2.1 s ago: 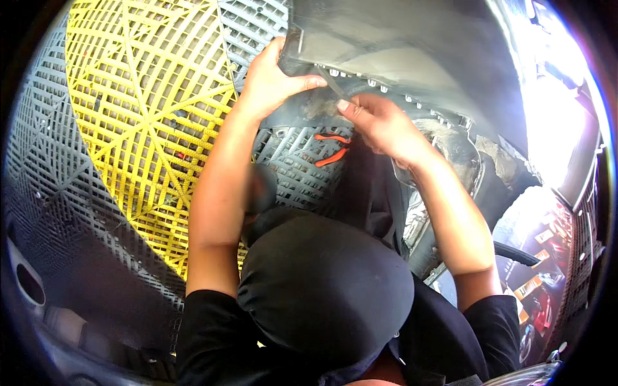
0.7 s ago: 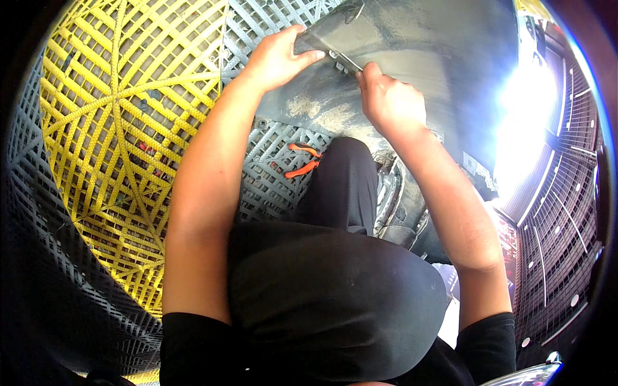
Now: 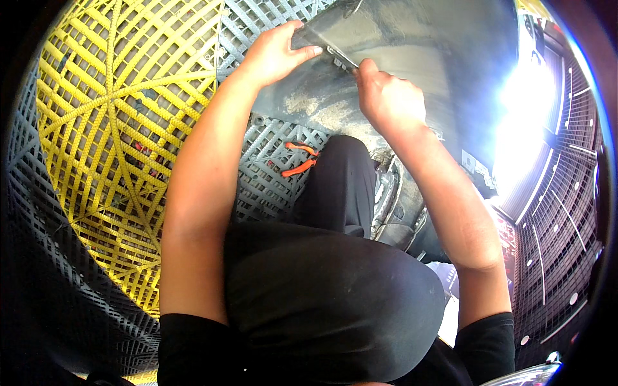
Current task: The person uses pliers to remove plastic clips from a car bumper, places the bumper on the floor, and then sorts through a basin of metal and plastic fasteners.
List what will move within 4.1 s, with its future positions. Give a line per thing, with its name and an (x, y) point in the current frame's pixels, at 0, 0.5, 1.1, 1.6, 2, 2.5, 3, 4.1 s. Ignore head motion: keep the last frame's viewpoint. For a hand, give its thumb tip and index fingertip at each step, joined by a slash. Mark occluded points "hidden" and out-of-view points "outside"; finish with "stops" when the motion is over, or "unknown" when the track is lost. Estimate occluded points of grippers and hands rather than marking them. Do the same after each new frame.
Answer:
metal trim pry tool: (373, 79) (372, 77) (369, 64) (369, 56) (362, 59) (363, 88) (356, 120) (345, 116)
dark gray plastic car bumper: (427, 98) (427, 98) (429, 95) (427, 95) (422, 102) (421, 120) (420, 124) (422, 126)
left hand: (321, 55)/(293, 24) (321, 52)/(294, 21) (341, 49)/(310, 13) (338, 30)/(305, 12) (334, 29)/(313, 17) (325, 60)/(298, 26) (326, 72)/(315, 45) (324, 85)/(315, 49)
right hand: (359, 78)/(372, 80) (369, 79)/(373, 78) (369, 67)/(370, 64) (359, 56)/(361, 53) (354, 58)/(355, 54) (344, 76)/(357, 82) (350, 106)/(343, 108) (340, 95)/(338, 116)

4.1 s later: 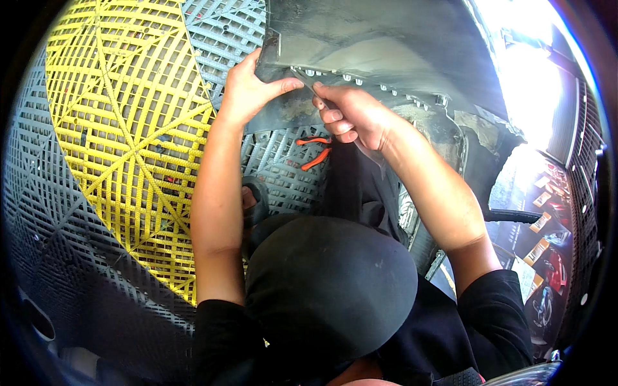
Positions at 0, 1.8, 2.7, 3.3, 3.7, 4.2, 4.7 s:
metal trim pry tool: (328, 104) (329, 138) (352, 88) (348, 88) (351, 69) (346, 61) (308, 173)
left hand: (301, 83)/(283, 54) (292, 81)/(277, 55) (303, 66)/(273, 31) (308, 66)/(276, 33) (302, 56)/(281, 34) (294, 51)/(283, 34) (293, 63)/(282, 44)
right hand: (317, 87)/(321, 107) (318, 107)/(303, 120) (336, 85)/(356, 97) (336, 87)/(353, 89) (343, 69)/(349, 68) (329, 63)/(335, 56) (309, 147)/(312, 153)

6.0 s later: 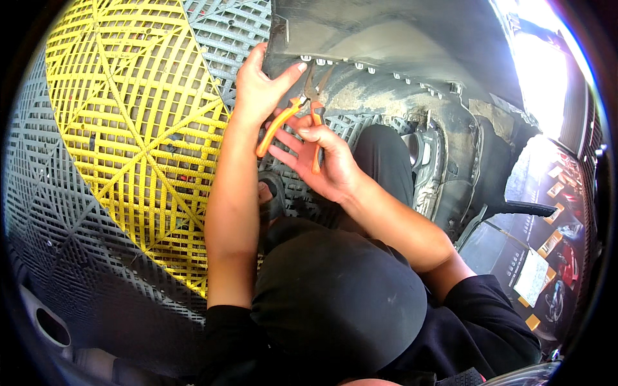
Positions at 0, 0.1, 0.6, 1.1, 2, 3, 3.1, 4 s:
orange-handled needle-nose pliers: (305, 106) (305, 108) (315, 114) (320, 111) (327, 106) (327, 101) (324, 102) (320, 112)
left hand: (303, 64)/(285, 47) (299, 64)/(283, 46) (298, 62)/(283, 47) (299, 62)/(283, 46) (306, 60)/(289, 37) (305, 57)/(289, 35) (303, 55)/(289, 34) (296, 56)/(277, 40)
right hand: (302, 131)/(297, 119) (299, 128)/(292, 118) (307, 128)/(303, 124) (313, 124)/(309, 127) (322, 113)/(315, 115) (331, 93)/(318, 101) (326, 91)/(313, 100) (313, 127)/(313, 103)

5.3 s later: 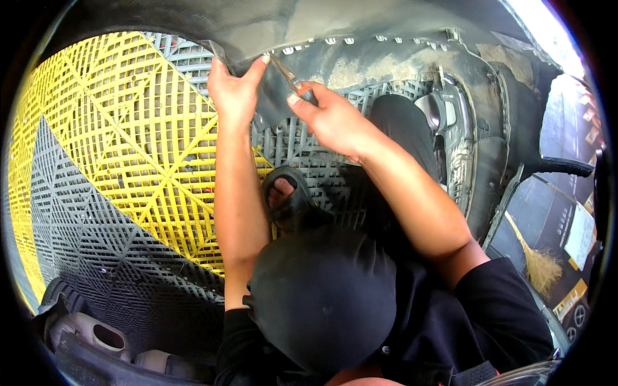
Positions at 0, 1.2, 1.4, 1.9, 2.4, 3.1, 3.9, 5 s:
metal trim pry tool: hidden hidden hidden hidden (331, 164) (307, 90) (297, 95) (311, 87)
orange-handled needle-nose pliers: (299, 93) (302, 103) (312, 118) (310, 117) (305, 135) stops
right hand: (290, 99)/(296, 96) (292, 114)/(300, 95) (304, 128)/(310, 104) (321, 138)/(309, 121) (328, 160)/(336, 154) (291, 83)/(299, 90) (282, 82)/(289, 92) (295, 79)/(307, 90)

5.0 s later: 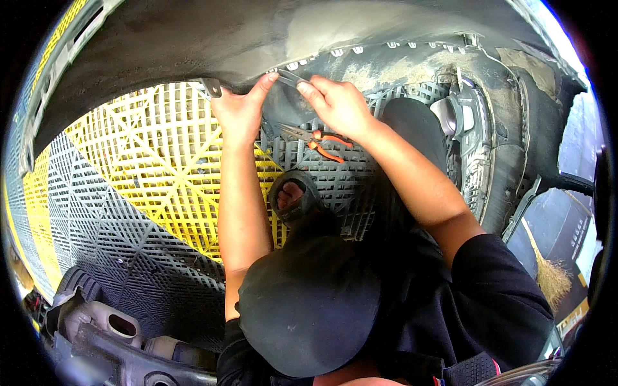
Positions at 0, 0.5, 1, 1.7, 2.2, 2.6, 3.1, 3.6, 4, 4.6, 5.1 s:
metal trim pry tool: (319, 95) (320, 97) (316, 102) (320, 128) (330, 124) (324, 126) (317, 127) (331, 115) (327, 107) (323, 112) (341, 108)
right hand: (302, 87)/(315, 97) (307, 84)/(317, 93) (301, 84)/(309, 95) (305, 110)/(312, 126) (311, 98)/(308, 114) (305, 89)/(301, 105) (298, 87)/(295, 104) (313, 99)/(319, 112) (311, 91)/(315, 102) (306, 94)/(311, 105) (327, 94)/(332, 104)

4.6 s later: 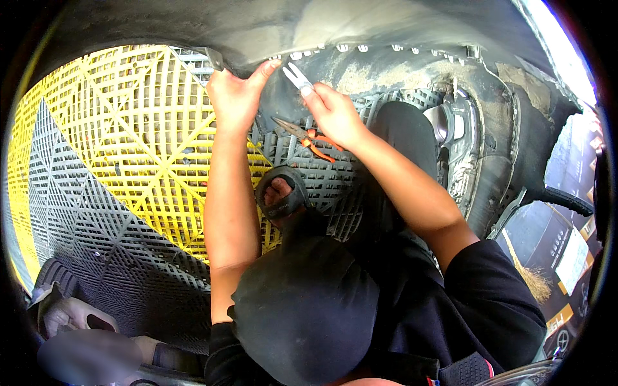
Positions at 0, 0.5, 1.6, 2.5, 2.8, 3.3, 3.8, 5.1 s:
metal trim pry tool: (321, 108) (340, 106) (364, 114) (375, 108) (363, 98) (360, 88) (360, 88) (319, 111)
right hand: (306, 88)/(308, 101) (328, 90)/(331, 101) (351, 67)/(345, 85) (371, 70)/(363, 88) (363, 77)/(354, 91) (358, 71)/(348, 85) (358, 69)/(349, 83) (308, 91)/(305, 107)

